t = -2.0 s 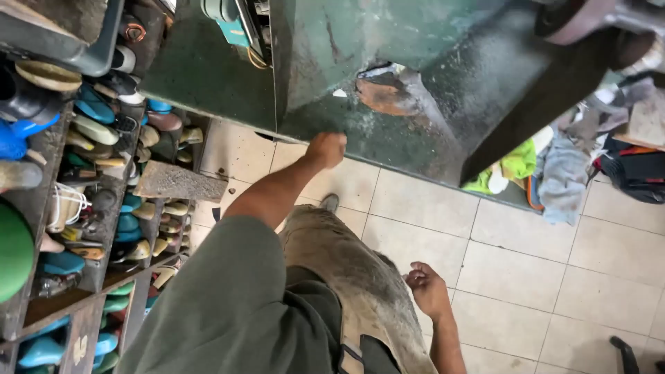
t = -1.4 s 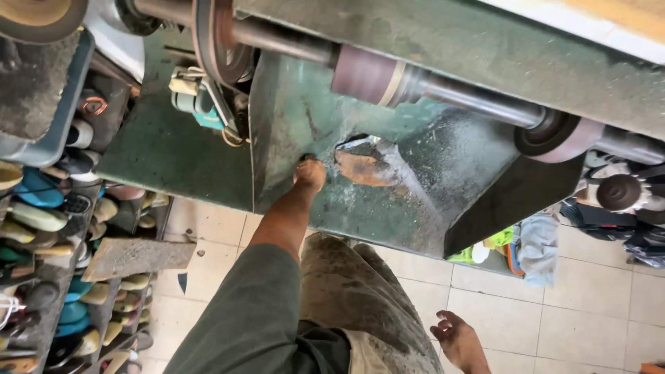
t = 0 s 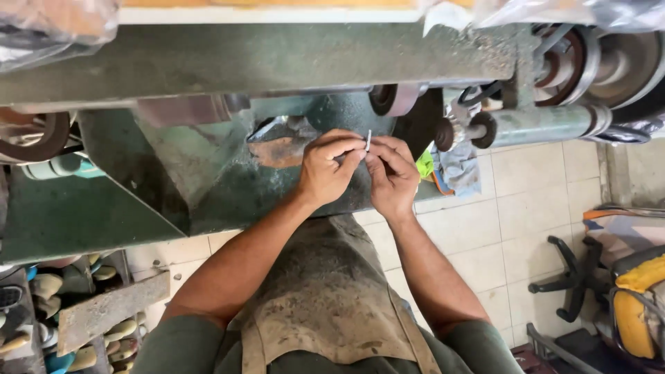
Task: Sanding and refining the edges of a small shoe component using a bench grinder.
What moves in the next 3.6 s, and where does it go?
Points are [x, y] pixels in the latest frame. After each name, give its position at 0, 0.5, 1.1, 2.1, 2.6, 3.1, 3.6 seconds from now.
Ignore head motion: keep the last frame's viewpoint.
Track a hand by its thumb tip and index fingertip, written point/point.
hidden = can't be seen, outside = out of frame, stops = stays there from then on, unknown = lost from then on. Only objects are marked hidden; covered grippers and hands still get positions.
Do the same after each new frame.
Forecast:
small white triangular shoe piece: [368, 141] [380, 124] [369, 119] stops
left hand: [364, 148]/[367, 142] [387, 138]/[394, 127] [377, 134]/[383, 117] [373, 140]/[382, 121] [374, 142]/[383, 123] [374, 133]/[380, 118] [382, 136]/[385, 121]
right hand: [368, 153]/[369, 144] [388, 136]/[391, 126] [381, 125]/[381, 120] [384, 127]/[382, 121] [385, 129]/[386, 120] [383, 128]/[383, 117] [386, 130]/[387, 121]

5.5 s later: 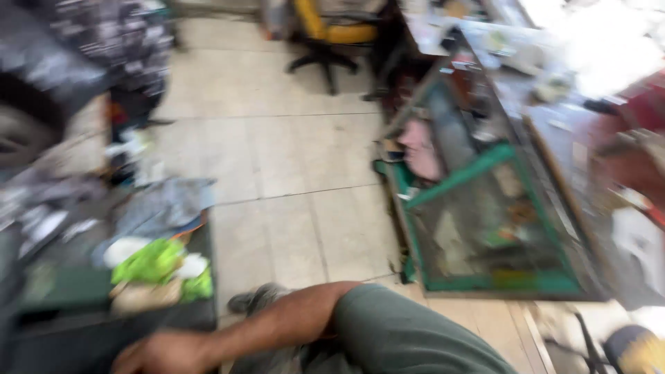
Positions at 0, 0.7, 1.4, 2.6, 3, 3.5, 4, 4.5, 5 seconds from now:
left hand: [139, 350]/[141, 340] outside outside outside outside outside outside outside outside

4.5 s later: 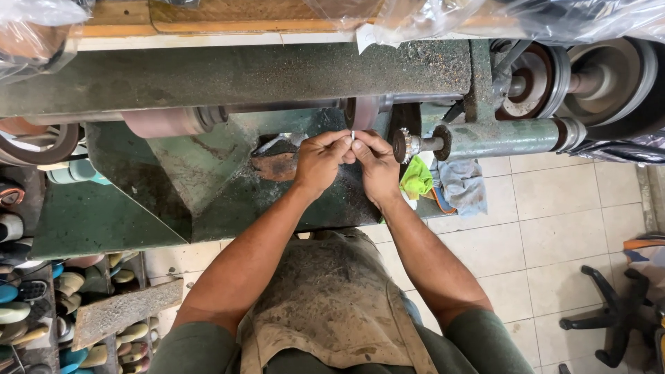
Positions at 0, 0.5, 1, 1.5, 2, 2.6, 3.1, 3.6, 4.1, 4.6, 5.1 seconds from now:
left hand: [347, 138]/[350, 131] [350, 143]/[352, 134] [346, 145]/[345, 148] unknown
right hand: [353, 142]/[354, 132] [356, 145]/[356, 134] [350, 154]/[348, 155] unknown

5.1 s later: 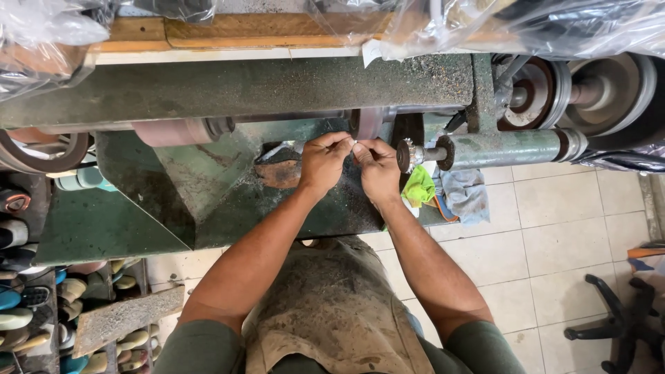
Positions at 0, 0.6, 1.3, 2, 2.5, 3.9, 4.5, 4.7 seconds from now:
small white triangular shoe piece: [354, 142] [359, 162] [358, 145] stops
left hand: [351, 140]/[351, 135] [352, 166]/[357, 162] [352, 151]/[355, 142] [353, 151]/[355, 143] [350, 145]/[351, 140] [354, 163]/[360, 148] [350, 157]/[353, 139] [350, 163]/[356, 143]
right hand: [354, 144]/[354, 140] [363, 169]/[360, 168] [359, 151]/[359, 142] [357, 151]/[356, 142] [354, 145]/[351, 141] [359, 154]/[360, 148] [355, 146]/[355, 142] [355, 150]/[357, 142]

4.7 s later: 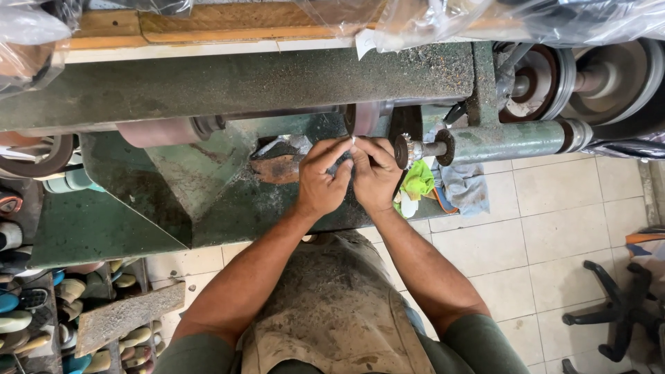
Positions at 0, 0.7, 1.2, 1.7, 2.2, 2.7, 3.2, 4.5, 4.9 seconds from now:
small white triangular shoe piece: [353, 139] [356, 139] [353, 156] [353, 141] [354, 136] [347, 135] [355, 141] [344, 132] [349, 136]
left hand: [347, 160]/[353, 140] [347, 159]/[354, 137] [350, 168]/[350, 171] [348, 150]/[353, 158] [354, 144]/[358, 151] [346, 142]/[354, 148] [355, 152]/[361, 156] [346, 137]/[350, 145] [353, 144]/[357, 151]
right hand: [352, 146]/[354, 138] [355, 145]/[356, 137] [354, 164]/[348, 172] [348, 179]/[345, 137] [359, 179]/[346, 132] [350, 178]/[341, 133] [360, 185]/[351, 138] [358, 168]/[345, 135] [359, 179]/[347, 133]

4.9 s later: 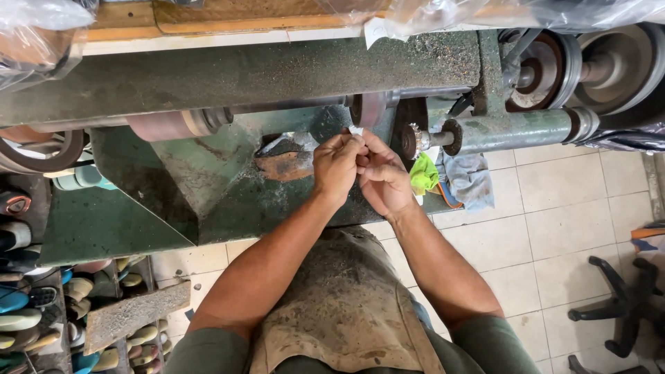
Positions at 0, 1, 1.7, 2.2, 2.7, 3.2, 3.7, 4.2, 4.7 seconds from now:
small white triangular shoe piece: [355, 130] [363, 149] [363, 131] [364, 134] [362, 131] [361, 141] [362, 131] [359, 160] [350, 127]
left hand: [359, 138]/[363, 144] [359, 146]/[360, 150] [379, 172]/[373, 121] [383, 177]/[370, 122] [378, 164]/[368, 120] [377, 190]/[362, 130] [382, 164]/[377, 118] [350, 156]/[350, 154] [351, 135]/[355, 141]
right hand: [366, 172]/[354, 126] [373, 150]/[367, 156] [370, 135]/[365, 140] [373, 140]/[367, 145] [365, 131]/[361, 137] [368, 151]/[363, 156] [366, 129]/[362, 132] [367, 157]/[364, 163] [369, 162]/[344, 130]

